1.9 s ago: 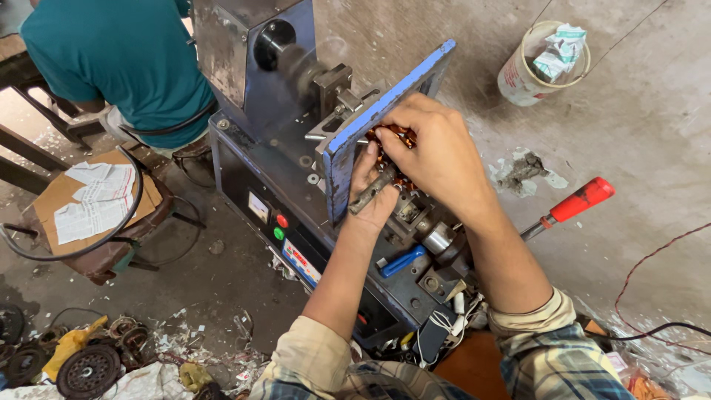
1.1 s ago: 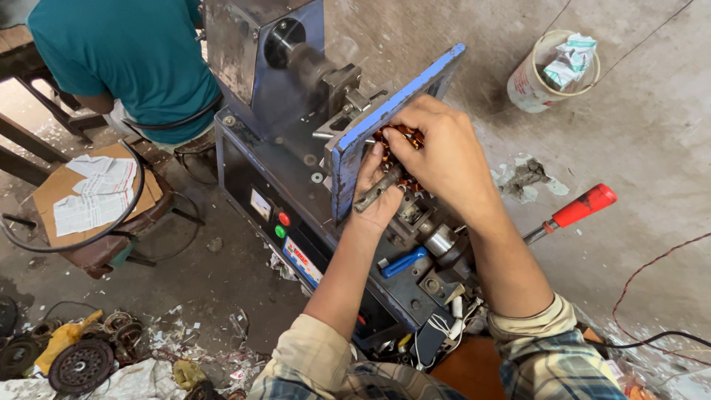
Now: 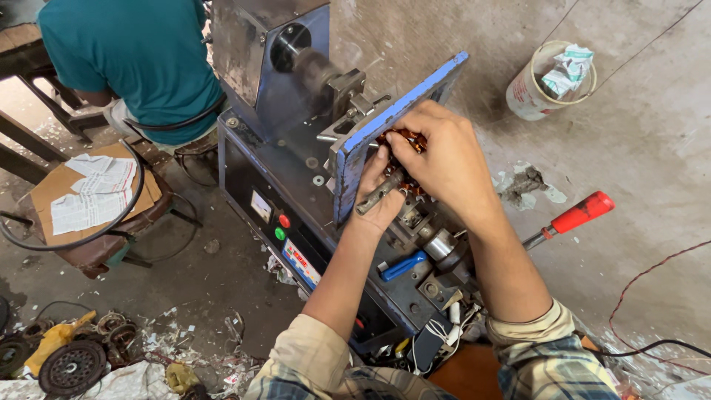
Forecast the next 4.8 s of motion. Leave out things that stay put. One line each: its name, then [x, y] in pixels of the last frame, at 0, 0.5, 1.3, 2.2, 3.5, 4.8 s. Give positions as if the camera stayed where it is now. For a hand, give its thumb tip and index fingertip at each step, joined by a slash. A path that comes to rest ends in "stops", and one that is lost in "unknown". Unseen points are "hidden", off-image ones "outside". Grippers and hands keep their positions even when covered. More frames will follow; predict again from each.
metal winding flyer arm: [324, 80] [324, 80] [324, 80] [324, 80] [304, 89] [285, 91]
left hand: [380, 149]/[394, 133] [391, 159]/[399, 131] [378, 153]/[394, 131] [378, 153]/[390, 134] [295, 88]/[287, 76] [376, 224]/[368, 198]

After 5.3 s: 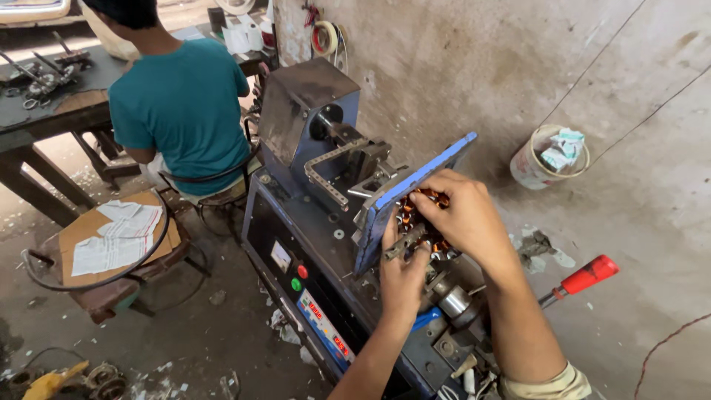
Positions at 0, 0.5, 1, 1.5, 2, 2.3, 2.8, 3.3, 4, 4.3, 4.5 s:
copper-wound stator with metal shaft: [427, 222] [438, 233] [433, 239] [436, 240] [448, 224] [447, 224] [444, 221] [443, 218] stops
left hand: [426, 245]/[398, 205] [430, 249]/[408, 213] [425, 254]/[409, 218] [402, 249]/[397, 216] [412, 206]/[418, 195] stops
right hand: [417, 197]/[416, 184] [430, 232]/[439, 194] [429, 236]/[431, 204] [432, 231]/[433, 209] [439, 210]/[439, 188] [437, 210]/[437, 189] [432, 210]/[432, 189] [432, 208]/[432, 186] [431, 205]/[431, 184] [432, 204]/[432, 182] [429, 200]/[431, 178]

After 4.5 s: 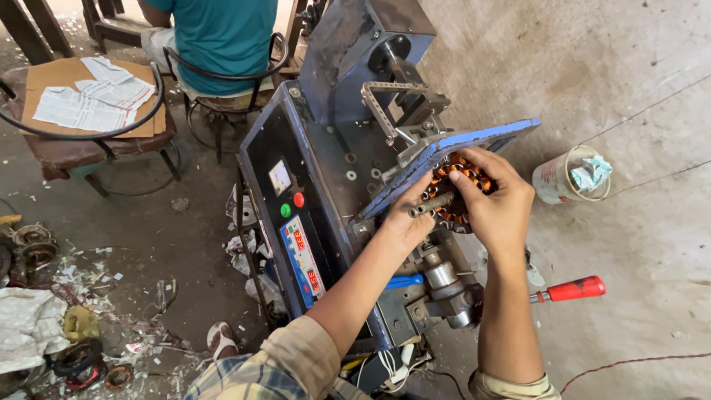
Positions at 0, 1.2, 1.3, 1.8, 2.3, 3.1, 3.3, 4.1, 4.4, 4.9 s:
left hand: [426, 174]/[434, 165] [289, 233]/[277, 224] [288, 242]/[275, 235] [298, 254]/[279, 235] [296, 254]/[280, 232] [302, 252]/[281, 228] [297, 234]/[276, 216] [302, 247]/[285, 226] [309, 237]/[295, 221] [416, 189]/[435, 177]

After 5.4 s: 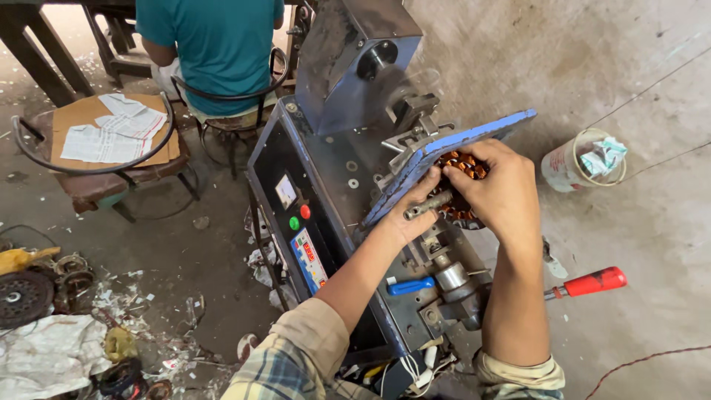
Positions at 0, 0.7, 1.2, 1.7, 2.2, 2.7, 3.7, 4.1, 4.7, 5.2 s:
copper-wound stator with metal shaft: [461, 189] [459, 190] [447, 198] [456, 210] [460, 218] [451, 208] [449, 200] [454, 199] stops
left hand: [432, 171]/[447, 164] [434, 171]/[446, 162] [423, 185]/[441, 168] [432, 214]/[453, 209] [455, 248]/[456, 223] [436, 218]/[455, 215] [427, 184]/[441, 173] [430, 189]/[448, 171] [431, 186]/[444, 171] [434, 187]/[443, 177]
right hand: [451, 171]/[462, 148] [448, 165]/[457, 148] [444, 174]/[450, 158] [443, 182]/[443, 158] [440, 184]/[448, 163] [439, 181]/[440, 154] [442, 175]/[449, 157] [442, 173]/[446, 152] stops

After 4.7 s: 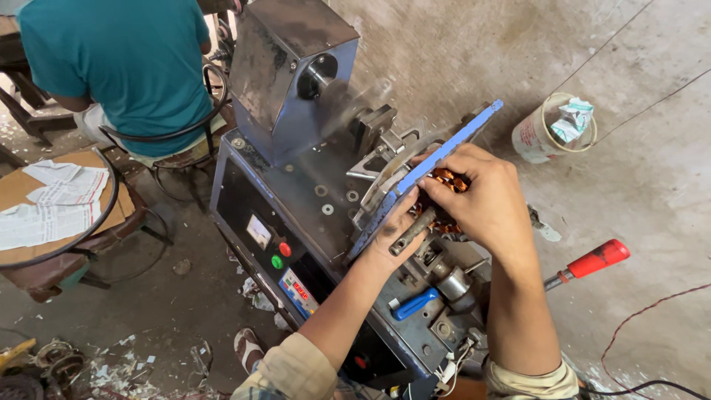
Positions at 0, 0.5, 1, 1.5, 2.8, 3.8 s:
left hand: [414, 192]/[422, 170] [416, 188]/[422, 173] [417, 189]/[423, 173] [414, 191]/[424, 172] [425, 197]/[432, 173] [410, 214]/[427, 173]

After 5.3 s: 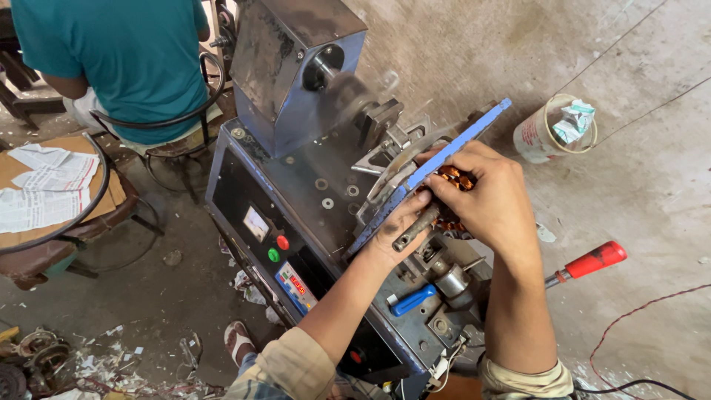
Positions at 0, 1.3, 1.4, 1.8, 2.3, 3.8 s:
metal winding flyer arm: [358, 98] [358, 98] [358, 98] [358, 98] [358, 98] [331, 115]
left hand: [424, 194]/[431, 174] [415, 195]/[430, 164] [418, 187]/[427, 167] [389, 226]/[421, 169] [423, 195]/[428, 176] [324, 71]/[329, 106]

